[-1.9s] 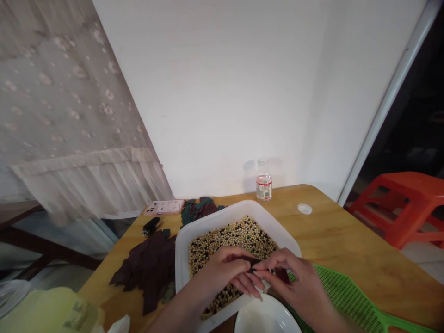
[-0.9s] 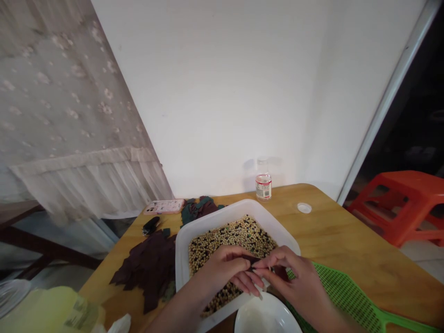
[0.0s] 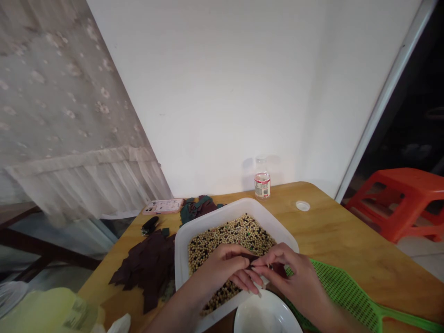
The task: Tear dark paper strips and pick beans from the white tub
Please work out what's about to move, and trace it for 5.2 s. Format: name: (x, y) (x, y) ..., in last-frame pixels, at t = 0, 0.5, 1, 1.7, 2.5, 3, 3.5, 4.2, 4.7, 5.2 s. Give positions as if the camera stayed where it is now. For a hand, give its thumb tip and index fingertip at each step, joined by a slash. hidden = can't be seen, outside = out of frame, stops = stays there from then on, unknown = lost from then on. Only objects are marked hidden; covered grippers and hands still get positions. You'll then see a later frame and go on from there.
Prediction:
left hand: (253, 264)/(258, 266) (253, 264)/(261, 266) (253, 264)/(260, 268) (253, 264)/(257, 264) (253, 265)/(257, 264) (253, 264)/(258, 265) (254, 264)/(259, 268) (255, 264)/(254, 260) (251, 262)/(251, 260) (251, 264)/(254, 258)
right hand: (258, 266)/(268, 266) (259, 265)/(268, 266) (259, 266)/(268, 267) (259, 265)/(267, 266) (259, 266)/(268, 267) (258, 266)/(267, 266) (259, 264)/(267, 264) (264, 262)/(276, 271) (269, 257)/(290, 269) (265, 262)/(295, 278)

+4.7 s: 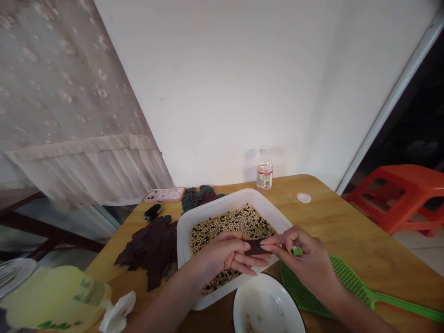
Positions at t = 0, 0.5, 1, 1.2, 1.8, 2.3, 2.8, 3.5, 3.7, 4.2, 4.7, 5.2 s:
right hand: (270, 244)/(290, 255) (265, 249)/(294, 264) (266, 247)/(294, 265) (267, 247)/(296, 263) (265, 249)/(292, 266) (267, 246)/(295, 265) (268, 246)/(294, 267) (267, 245)/(287, 265) (266, 248)/(292, 267) (267, 246)/(294, 264) (265, 247)/(288, 265) (266, 248)/(289, 267)

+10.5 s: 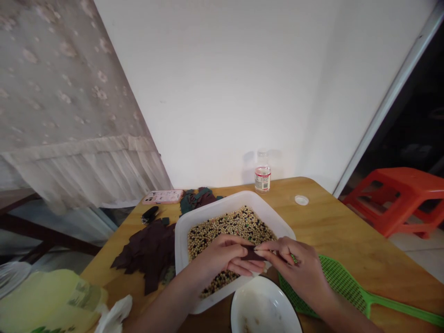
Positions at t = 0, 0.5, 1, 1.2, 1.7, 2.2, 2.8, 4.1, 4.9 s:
dark brown paper strip: (252, 253) (251, 253) (252, 252) (252, 253) (252, 253) (252, 253) (252, 253) (253, 239) (253, 241)
right hand: (263, 249)/(284, 268) (264, 249)/(289, 269) (264, 249)/(287, 269) (263, 249)/(288, 269) (264, 249)/(288, 268) (263, 250)/(284, 269) (264, 249)/(287, 270) (261, 253)/(272, 272) (258, 254)/(277, 276)

